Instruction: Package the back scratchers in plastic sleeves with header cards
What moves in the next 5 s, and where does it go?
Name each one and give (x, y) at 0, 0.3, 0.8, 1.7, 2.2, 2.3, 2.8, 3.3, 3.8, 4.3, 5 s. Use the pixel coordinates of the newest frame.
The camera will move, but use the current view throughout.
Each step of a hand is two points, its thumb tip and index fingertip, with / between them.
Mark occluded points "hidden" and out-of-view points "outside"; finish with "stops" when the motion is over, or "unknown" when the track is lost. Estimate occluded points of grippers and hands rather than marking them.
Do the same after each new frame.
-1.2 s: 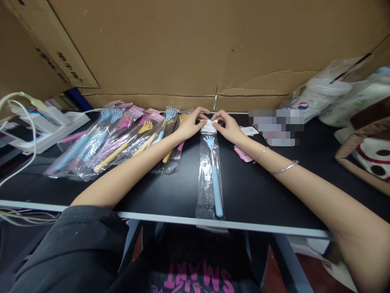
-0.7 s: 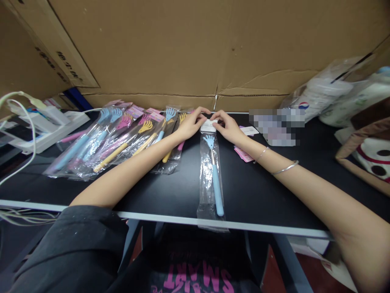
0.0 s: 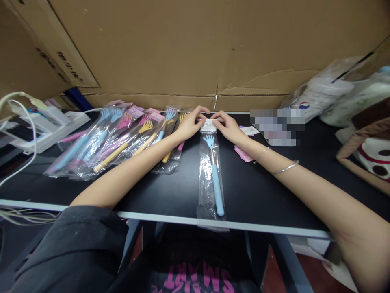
blue back scratcher in clear sleeve: (213, 173) (214, 173) (214, 173) (214, 172) (214, 170) (214, 170) (221, 169) (230, 170) (233, 170) (233, 169) (210, 169)
left hand: (203, 120)/(208, 114) (204, 123)/(209, 115) (203, 124)/(209, 115) (204, 127)/(210, 116) (201, 127)/(210, 116) (201, 127)/(209, 116) (202, 116)/(206, 112) (212, 122)/(213, 114) (207, 127)/(211, 121) (206, 127)/(210, 116) (203, 122)/(205, 115)

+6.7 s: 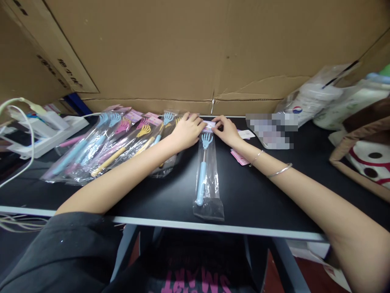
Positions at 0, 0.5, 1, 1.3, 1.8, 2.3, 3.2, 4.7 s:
blue back scratcher in clear sleeve: (206, 169) (210, 171) (210, 173) (187, 172) (103, 141) (115, 148) stops
pink and white header card: (208, 126) (207, 126) (206, 128) (200, 121) (130, 106) (145, 113) stops
blue back scratcher in clear sleeve: (160, 134) (160, 134) (160, 134) (160, 134) (160, 134) (160, 134) (158, 135) (201, 160)
left hand: (197, 134)/(204, 126) (206, 157)/(211, 158) (207, 161)/(208, 163) (186, 155)/(190, 158) (111, 131)/(120, 132) unknown
right hand: (213, 129)/(212, 123) (213, 129)/(212, 123) (212, 128)/(213, 122) (216, 122)/(214, 122) (217, 122)/(211, 125) (214, 126)/(210, 127) (216, 126)/(211, 127) (218, 129)/(215, 122)

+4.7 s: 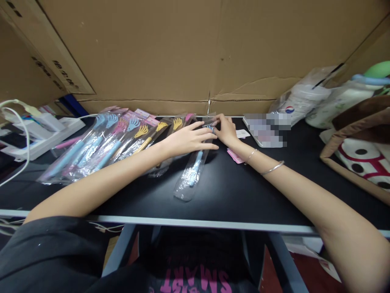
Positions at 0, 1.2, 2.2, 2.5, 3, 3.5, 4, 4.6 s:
blue back scratcher in clear sleeve: (198, 159) (214, 165) (212, 169) (213, 171) (213, 176) stops
left hand: (201, 142)/(215, 146) (210, 147)/(209, 147) (202, 131)/(201, 126) (201, 127)/(200, 127) stops
right hand: (215, 129)/(211, 122) (218, 127)/(215, 122) (216, 125)/(212, 125) (215, 125)/(210, 125) (209, 125)/(206, 126) (210, 121)/(209, 127) (228, 118)/(228, 119) (231, 134)/(236, 127)

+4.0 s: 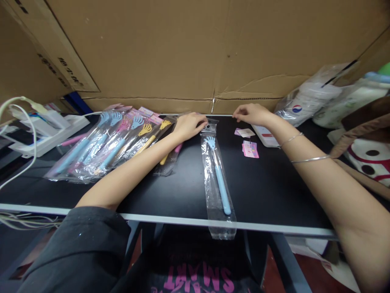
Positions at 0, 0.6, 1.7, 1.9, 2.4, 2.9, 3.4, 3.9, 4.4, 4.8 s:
pink and white header card: (246, 133) (244, 130) (222, 132) (222, 132) (224, 126) (229, 105) (214, 114) (212, 117) stops
right hand: (232, 117)/(232, 118) (235, 134)/(240, 126) (217, 138)/(216, 131) (217, 137)/(216, 131) (222, 123)/(217, 121) (228, 100)/(229, 102) (215, 116)/(222, 116) (215, 120)/(220, 119) (213, 121)/(216, 124) (212, 122)/(215, 124)

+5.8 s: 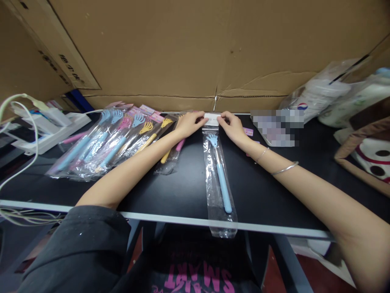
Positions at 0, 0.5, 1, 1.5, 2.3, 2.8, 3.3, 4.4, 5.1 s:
pink and white header card: (212, 120) (211, 122) (211, 124) (211, 124) (211, 125) (210, 126) (209, 126) (208, 127) (211, 125)
left hand: (207, 119)/(203, 124) (206, 116)/(206, 121) (205, 120)/(207, 117) (205, 120)/(207, 114) (204, 116)/(208, 113) (206, 116)/(206, 120) (204, 116)/(206, 118) stops
right hand: (215, 117)/(220, 122) (215, 119)/(217, 122) (215, 121)/(219, 118) (214, 127)/(211, 119) (214, 125)/(212, 121) (213, 126)/(209, 120) (212, 129)/(208, 122) (211, 129)/(209, 123) (213, 126)/(211, 121)

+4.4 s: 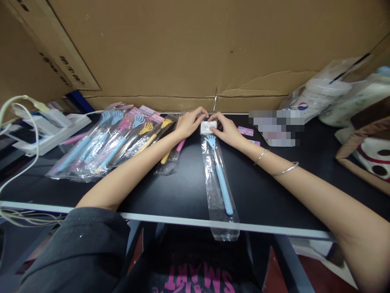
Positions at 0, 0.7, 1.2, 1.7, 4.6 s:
right hand: (211, 129)/(209, 123) (214, 127)/(211, 121) (215, 126)/(213, 122) (215, 125)/(215, 115) unknown

